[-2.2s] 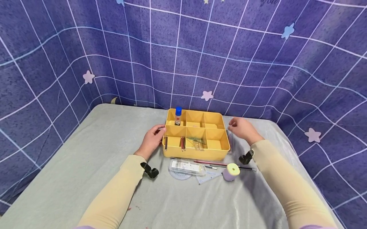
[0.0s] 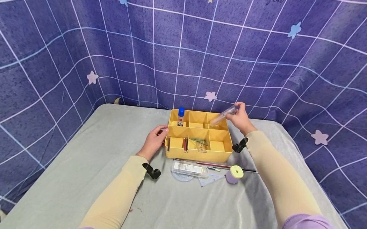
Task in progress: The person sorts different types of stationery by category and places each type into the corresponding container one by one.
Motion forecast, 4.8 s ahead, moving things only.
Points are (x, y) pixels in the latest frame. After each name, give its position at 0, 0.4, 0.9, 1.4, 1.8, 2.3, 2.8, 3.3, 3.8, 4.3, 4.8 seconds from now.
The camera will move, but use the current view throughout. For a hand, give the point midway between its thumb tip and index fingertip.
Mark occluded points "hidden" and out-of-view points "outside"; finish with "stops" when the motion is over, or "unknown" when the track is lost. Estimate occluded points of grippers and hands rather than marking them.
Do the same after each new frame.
purple and yellow pencil sharpener: (235, 174) (235, 174) (235, 174) (235, 174) (235, 174) (235, 173) (234, 173) (226, 137) (217, 141) stops
right hand: (227, 111) (223, 114) (222, 116) (229, 109) (231, 132) (228, 175) (228, 174) (221, 139) (211, 143) (210, 145) (211, 141)

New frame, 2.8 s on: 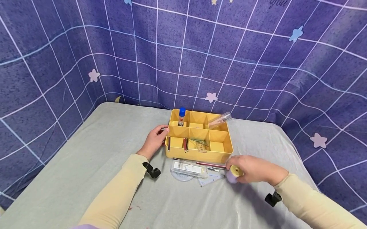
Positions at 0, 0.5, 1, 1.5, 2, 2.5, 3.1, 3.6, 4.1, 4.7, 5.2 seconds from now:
purple and yellow pencil sharpener: (234, 174) (227, 138) (217, 141) (217, 144) stops
black pencil: (220, 167) (220, 167) (220, 167) (220, 167) (220, 167) (220, 167) (230, 167) (227, 169) (227, 164) (206, 132) (184, 136)
right hand: (228, 174) (221, 140) (212, 143) (210, 145) (212, 141) (229, 146) (232, 171) (231, 170) (234, 165) (204, 136) (180, 137)

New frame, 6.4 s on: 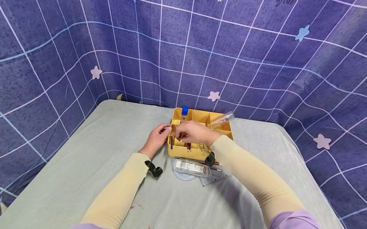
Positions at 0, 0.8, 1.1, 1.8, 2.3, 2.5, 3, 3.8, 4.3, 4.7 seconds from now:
black pencil: (178, 139) (174, 145) stops
clear plastic case with white label: (192, 167) (192, 167) (192, 167) (192, 167) (192, 167) (192, 167) (192, 167) (192, 167) (197, 171) (214, 152)
right hand: (175, 138) (170, 143) (169, 143) (175, 136) (205, 127) (213, 135) (207, 166) (196, 173) (204, 175) (222, 156)

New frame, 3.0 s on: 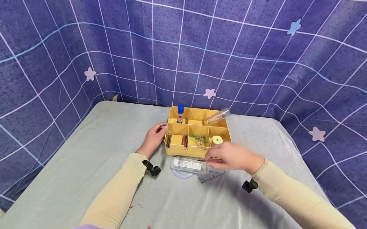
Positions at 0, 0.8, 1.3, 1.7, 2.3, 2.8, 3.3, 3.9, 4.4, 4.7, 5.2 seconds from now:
clear plastic case with white label: (189, 165) (189, 165) (194, 169) (210, 149) (225, 120) (225, 123) (223, 122) (221, 123) stops
right hand: (203, 163) (193, 170) (200, 172) (217, 153) (230, 122) (226, 122) (222, 125) (221, 125) (224, 124) (231, 129) (230, 159)

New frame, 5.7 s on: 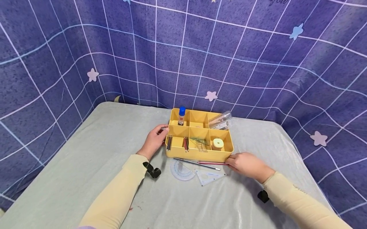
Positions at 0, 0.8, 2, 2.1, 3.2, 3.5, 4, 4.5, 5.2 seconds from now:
red pencil: (219, 163) (222, 163) (180, 140) (181, 137) (179, 138) (175, 142) stops
right hand: (224, 165) (226, 163) (176, 138) (175, 138) (172, 138) (171, 140) (170, 140) (172, 137) (202, 134)

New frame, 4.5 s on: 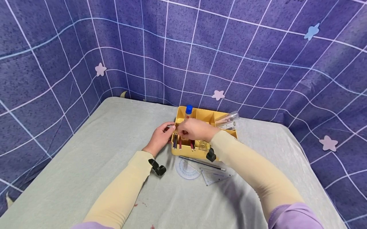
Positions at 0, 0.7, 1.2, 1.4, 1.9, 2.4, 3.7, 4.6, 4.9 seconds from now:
dark pencil with silver end: (202, 163) (202, 163) (202, 163) (202, 163) (199, 161) (196, 160) (203, 125) (185, 133) (187, 137)
right hand: (178, 136) (210, 133) (214, 154) (210, 161) (203, 164) (198, 163) (197, 128) (181, 135) (181, 138)

